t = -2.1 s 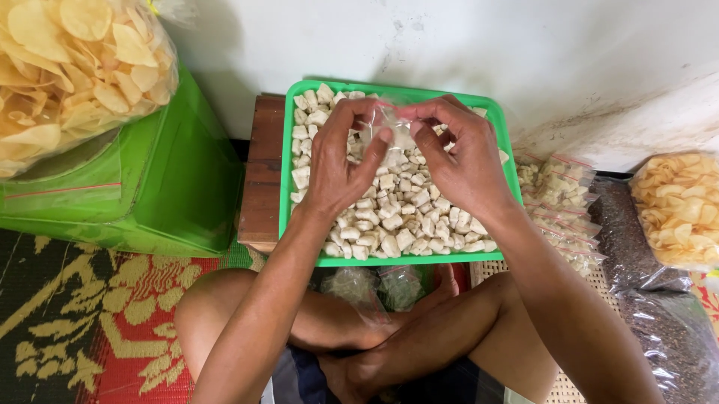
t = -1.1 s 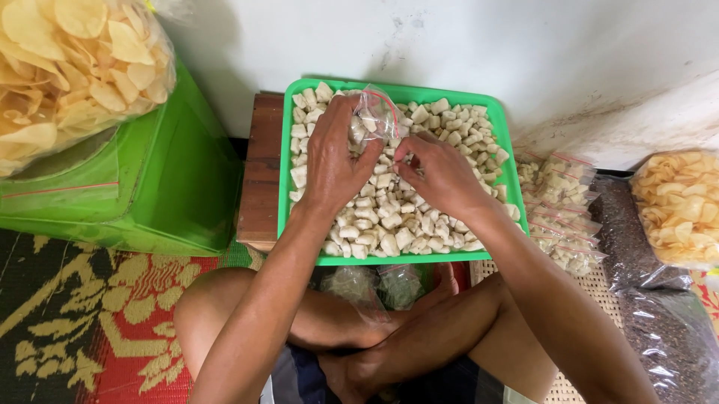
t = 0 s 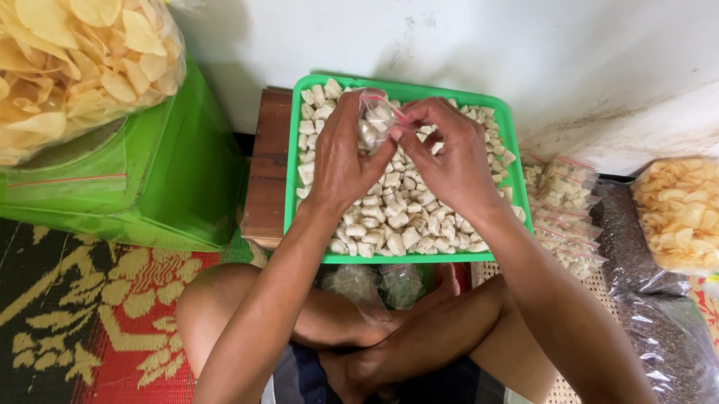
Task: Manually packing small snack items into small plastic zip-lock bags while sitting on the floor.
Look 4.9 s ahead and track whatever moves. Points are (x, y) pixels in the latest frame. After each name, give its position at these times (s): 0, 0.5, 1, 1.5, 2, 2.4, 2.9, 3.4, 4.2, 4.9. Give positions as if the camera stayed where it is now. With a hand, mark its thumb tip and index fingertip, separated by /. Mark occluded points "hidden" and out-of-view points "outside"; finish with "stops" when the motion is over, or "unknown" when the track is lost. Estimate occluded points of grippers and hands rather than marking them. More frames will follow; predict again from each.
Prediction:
small clear zip-lock bag with red seal: (377, 119) (398, 127) (394, 121) (399, 114) (401, 117) (402, 112) (398, 113) (395, 121) (392, 111) (394, 121)
small off-white snack piece: hidden hidden hidden hidden hidden hidden hidden hidden (399, 168) (413, 110)
left hand: (395, 130)/(383, 95) (396, 120)/(390, 103) (414, 137)/(394, 101) (399, 124)/(392, 118) (401, 128)/(398, 116) (403, 128)/(394, 110) (401, 136)/(397, 111) (400, 141)/(403, 116) (385, 120)/(387, 99) (395, 141)/(400, 111)
right hand: (393, 128)/(401, 122) (423, 113)/(420, 114) (420, 117)/(418, 114) (423, 115)/(424, 114) (426, 116)/(427, 112) (403, 134)/(407, 112) (426, 120)/(453, 75) (416, 132)/(419, 108) (404, 174)/(402, 168) (415, 119)/(424, 108)

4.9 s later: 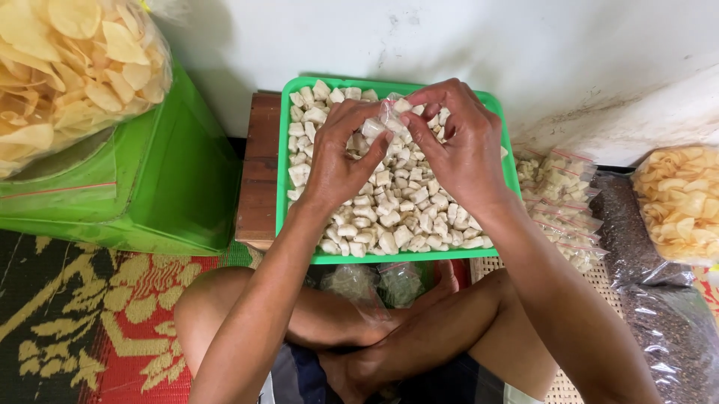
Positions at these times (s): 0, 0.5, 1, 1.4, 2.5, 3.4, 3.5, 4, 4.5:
small clear zip-lock bag with red seal: (384, 119) (380, 109) (379, 113) (381, 118) (385, 138) (388, 137) (388, 140) (389, 137) (395, 133)
left hand: (388, 139)/(391, 108) (386, 132)/(381, 88) (391, 126)/(380, 83) (387, 121)/(380, 86) (390, 118)/(379, 102) (385, 120)/(383, 121) (390, 125)/(386, 123) (383, 118)/(379, 116) (392, 126)/(386, 103)
right hand: (405, 116)/(413, 105) (395, 128)/(411, 98) (394, 118)/(401, 98) (404, 114)/(405, 110) (401, 131)/(400, 124) (405, 124)/(406, 122) (397, 129)/(404, 121) (410, 122)/(407, 117) (411, 114)/(407, 113)

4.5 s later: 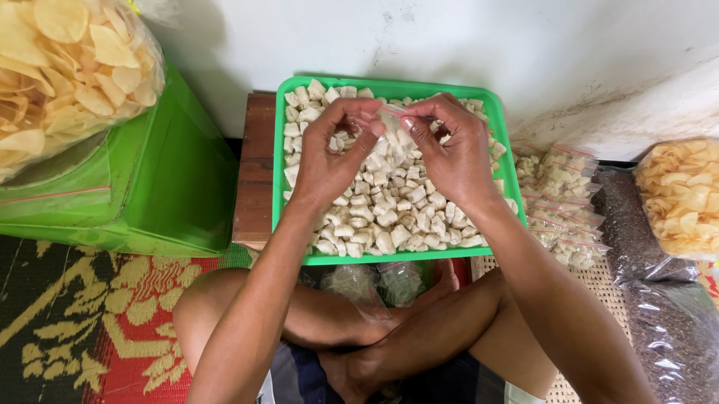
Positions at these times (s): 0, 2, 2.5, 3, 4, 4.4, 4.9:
small clear zip-lock bag with red seal: (390, 135) (554, 166) (564, 173) (555, 175) stops
right hand: (405, 116)/(402, 114) (554, 155)/(543, 158) (555, 160)/(547, 157) (565, 152)/(561, 134) (425, 134)/(425, 129) (433, 127)/(426, 130) (437, 131)/(435, 120)

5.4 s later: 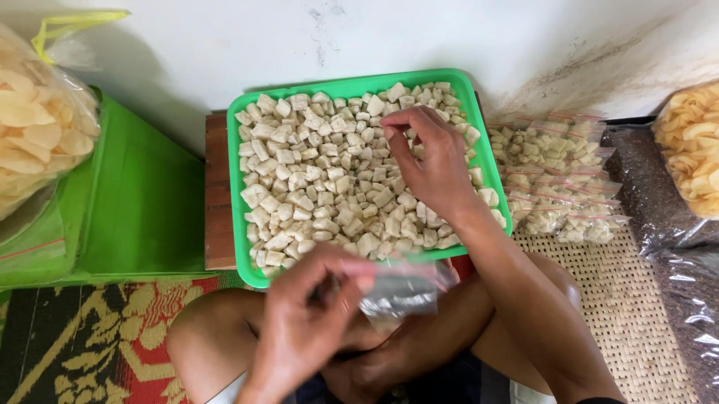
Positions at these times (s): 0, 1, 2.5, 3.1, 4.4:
small clear zip-lock bag with red seal: (399, 288) (344, 174) (368, 132) (386, 102) (376, 127)
left hand: (368, 285)/(368, 275) (329, 141)/(337, 141) (356, 116)/(369, 103) (381, 122)/(375, 125) (369, 136)/(368, 143)
right hand: (391, 133)/(384, 124) (373, 195)/(372, 164) (385, 138)/(381, 138) (383, 132)/(393, 136) (387, 131)/(393, 140)

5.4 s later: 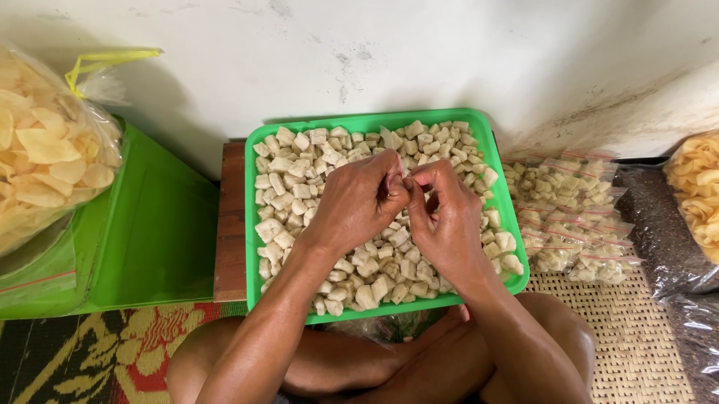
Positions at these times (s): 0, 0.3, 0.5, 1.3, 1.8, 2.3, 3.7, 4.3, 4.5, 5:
small clear zip-lock bag with red seal: (397, 160) (399, 159) (398, 158) (396, 159) (414, 164) (407, 167) (390, 200) (332, 169) (333, 166) (341, 160)
left hand: (394, 178)/(389, 190) (393, 180)/(388, 191) (395, 179)/(387, 191) (393, 181)/(390, 192) (382, 184)/(377, 197) (414, 204)/(406, 125) (402, 213)/(414, 162) (354, 153)/(352, 141) (358, 156)/(351, 136) (365, 166)/(353, 130)
right hand: (409, 177)/(415, 186) (410, 179)/(415, 189) (410, 178)/(415, 189) (411, 173)/(412, 177) (434, 165)/(436, 173) (429, 172)/(430, 176) (415, 202)/(396, 208) (429, 160)/(414, 149) (403, 186)/(404, 164) (374, 200)/(381, 181)

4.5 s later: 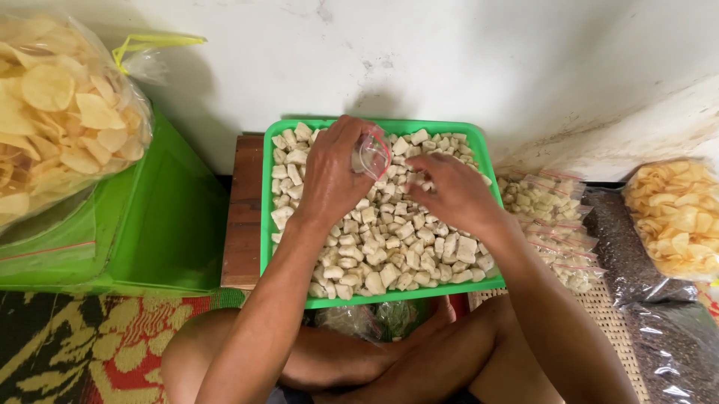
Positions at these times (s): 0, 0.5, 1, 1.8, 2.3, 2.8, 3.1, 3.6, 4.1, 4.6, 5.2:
small clear zip-lock bag with red seal: (372, 154) (374, 152) (373, 153) (379, 158) (396, 162) (398, 183) stops
few off-white snack pieces: hidden (386, 188) (395, 168) (394, 139) hidden hidden hidden hidden hidden hidden hidden
left hand: (380, 155)/(377, 136) (384, 164)/(378, 132) (379, 162)/(370, 132) (385, 173)/(375, 137) (390, 189)/(381, 141) (381, 158)/(379, 156) (379, 139)/(381, 142) (371, 136)/(377, 153) (332, 168)/(348, 161) (287, 228)/(311, 244) (302, 230)/(319, 233)
right hand: (411, 188)/(411, 170) (385, 199)/(390, 184) (396, 167)/(395, 161) (387, 141)/(396, 132) (430, 147)/(422, 161) (450, 168)/(444, 173) (460, 180)/(463, 178) (473, 190)/(463, 185) (483, 203)/(487, 203) (477, 211)/(470, 210) (468, 213)/(458, 209)

